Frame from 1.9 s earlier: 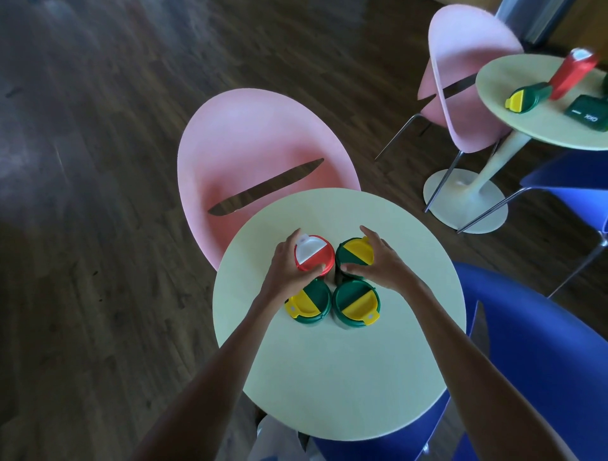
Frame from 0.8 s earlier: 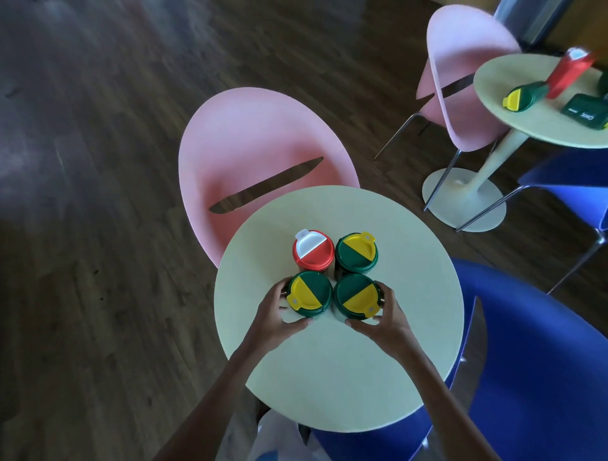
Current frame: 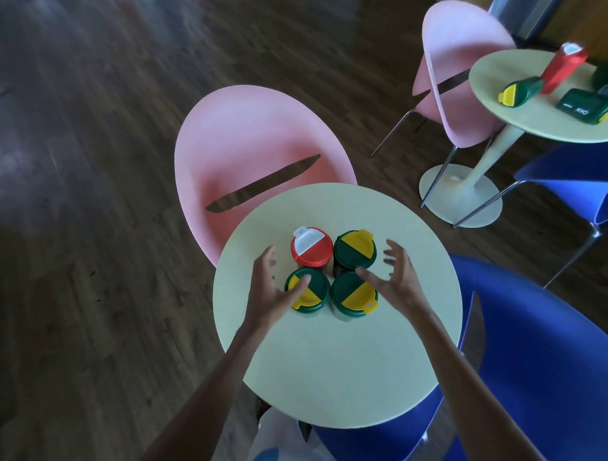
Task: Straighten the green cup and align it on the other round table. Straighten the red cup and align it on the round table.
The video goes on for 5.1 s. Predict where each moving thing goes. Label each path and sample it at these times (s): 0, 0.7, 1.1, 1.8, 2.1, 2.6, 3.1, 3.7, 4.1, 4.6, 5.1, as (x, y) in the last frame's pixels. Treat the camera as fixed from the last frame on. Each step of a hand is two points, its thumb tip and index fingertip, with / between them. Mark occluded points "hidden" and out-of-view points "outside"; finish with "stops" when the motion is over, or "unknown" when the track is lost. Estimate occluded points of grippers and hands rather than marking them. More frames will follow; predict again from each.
left hand: (309, 280)/(275, 247) (327, 260)/(306, 226) (366, 291)/(358, 271) outside unknown
right hand: (356, 270)/(387, 239) (344, 258)/(363, 223) (449, 331)/(470, 307) outside unknown

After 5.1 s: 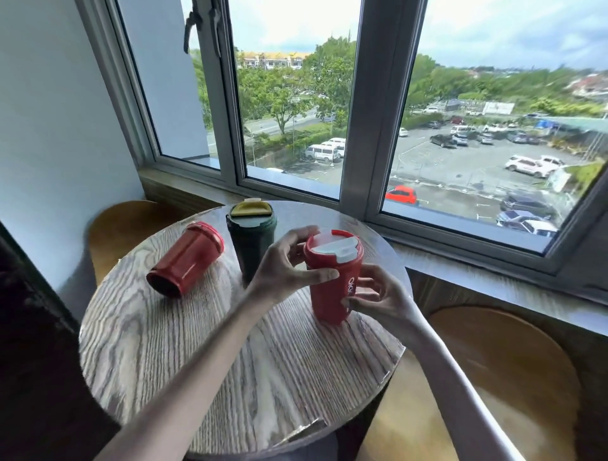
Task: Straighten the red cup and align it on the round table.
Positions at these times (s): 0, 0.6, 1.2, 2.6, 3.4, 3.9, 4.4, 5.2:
red cup with white lid flap: (333, 276) (329, 275) (329, 275) (329, 275) (329, 274) (288, 269) (286, 265) (285, 265)
red cup with white lid flap: (185, 259) (185, 259) (185, 257) (179, 285) (190, 281) (227, 270) stops
left hand: (338, 277)/(318, 230) (228, 287)/(224, 272) (182, 246)/(181, 242) (182, 307)/(151, 276) (208, 305)/(169, 279) (243, 296)/(204, 264) (241, 301)/(203, 268) (239, 304)/(204, 271)
right hand: (344, 304)/(349, 272) (275, 319)/(280, 314) (191, 253)/(210, 247) (190, 303)/(205, 274) (306, 296)/(344, 262) (277, 292)/(300, 258) (276, 300)/(298, 260) (273, 302)/(298, 263)

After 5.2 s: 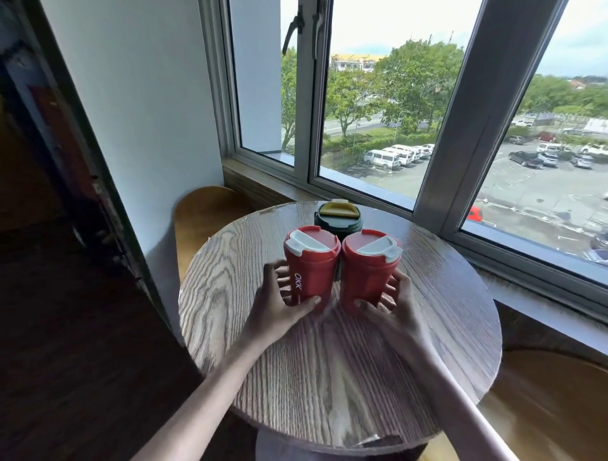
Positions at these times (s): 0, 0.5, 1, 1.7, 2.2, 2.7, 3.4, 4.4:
red cup with white lid flap: (368, 270) (367, 270) (367, 273) (367, 273) (367, 273) (367, 273) (367, 270) (355, 316)
red cup with white lid flap: (311, 265) (311, 266) (311, 269) (311, 269) (311, 269) (311, 269) (311, 266) (298, 310)
left hand: (321, 299)/(291, 262) (316, 298)/(291, 261) (310, 304)/(277, 262) unknown
right hand: (353, 305)/(380, 270) (357, 306)/(378, 271) (395, 282)/(410, 255) unknown

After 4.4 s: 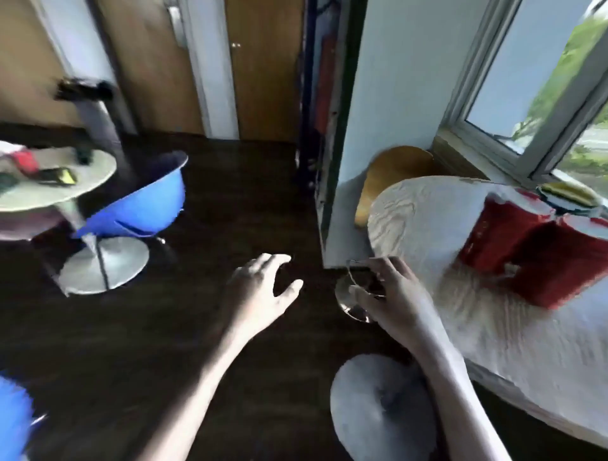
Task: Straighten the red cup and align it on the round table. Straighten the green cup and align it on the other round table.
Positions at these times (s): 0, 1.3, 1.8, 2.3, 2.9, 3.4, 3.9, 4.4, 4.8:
green cup with yellow lid flap: (5, 183) (5, 183) (5, 183) (5, 183) (12, 177) (15, 186) outside outside (4, 163)
left hand: (300, 280)/(290, 264) (48, 206)/(34, 204) (27, 183)/(16, 183) outside (2, 170)/outside (1, 177)/outside outside outside (3, 157)/outside
right hand: (352, 287)/(361, 262) (89, 188)/(94, 178) (60, 173)/(63, 167) (25, 161)/(29, 157) (15, 163)/(5, 157) (23, 174)/(8, 171) outside (0, 159)/outside (12, 164)/(9, 156)

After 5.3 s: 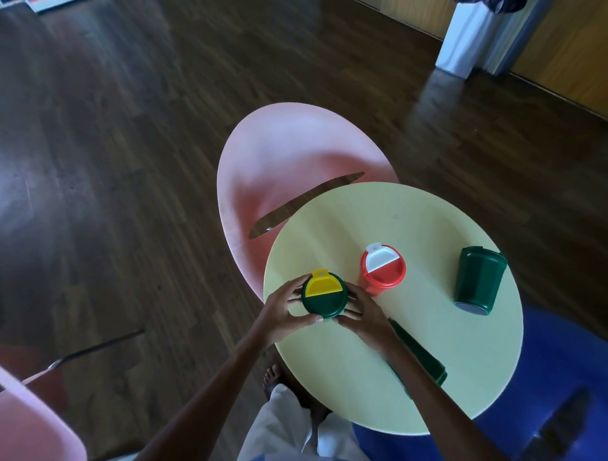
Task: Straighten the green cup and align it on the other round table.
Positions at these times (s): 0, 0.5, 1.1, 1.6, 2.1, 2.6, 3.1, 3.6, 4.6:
green cup with yellow lid flap: (420, 356) (420, 356) (412, 359) (465, 330) (455, 346) (447, 344) stops
green cup with yellow lid flap: (479, 279) (479, 279) (479, 279) (479, 279) (479, 279) (479, 279) (479, 279) (479, 279) (497, 287)
left hand: (322, 320)/(312, 274) (362, 331)/(359, 306) (386, 362)/(406, 328) (437, 359)/(436, 314) (435, 367)/(442, 318) (425, 362)/(431, 322) (473, 286)/(469, 280) (490, 264)/(471, 262) (487, 302)/(483, 262)
right hand: (333, 321)/(338, 286) (407, 364)/(416, 343) (418, 399)/(445, 354) (471, 362)/(506, 325) (441, 376)/(471, 330) (436, 375)/(465, 335) (517, 314)/(520, 302) (486, 285)/(488, 284) (495, 311)/(513, 287)

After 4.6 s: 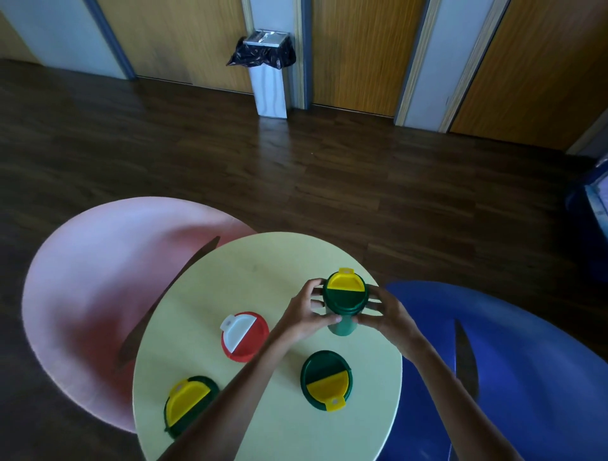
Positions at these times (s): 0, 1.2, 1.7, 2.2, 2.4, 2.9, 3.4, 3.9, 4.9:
green cup with yellow lid flap: (190, 405) (197, 408) (197, 419) (198, 419) (224, 407) (243, 401) stops
green cup with yellow lid flap: (326, 380) (321, 381) (315, 381) (315, 380) (306, 382) (294, 383) stops
green cup with yellow lid flap: (345, 298) (335, 322) (335, 322) (335, 322) (335, 322) (335, 322) (335, 322) (335, 322) (333, 317)
left hand: (341, 318)/(326, 282) (197, 440)/(186, 379) (206, 451)/(171, 399) (208, 455)/(180, 393) (239, 438)/(203, 393) (256, 435)/(217, 388) (260, 430)/(220, 390) (261, 431)/(220, 391) (266, 356)/(234, 312)
right hand: (352, 322)/(356, 291) (304, 406)/(327, 349) (311, 413)/(320, 344) (312, 412)/(319, 346) (305, 415)/(312, 349) (292, 419)/(300, 350) (289, 418)/(301, 352) (290, 419)/(301, 351) (334, 339)/(328, 290)

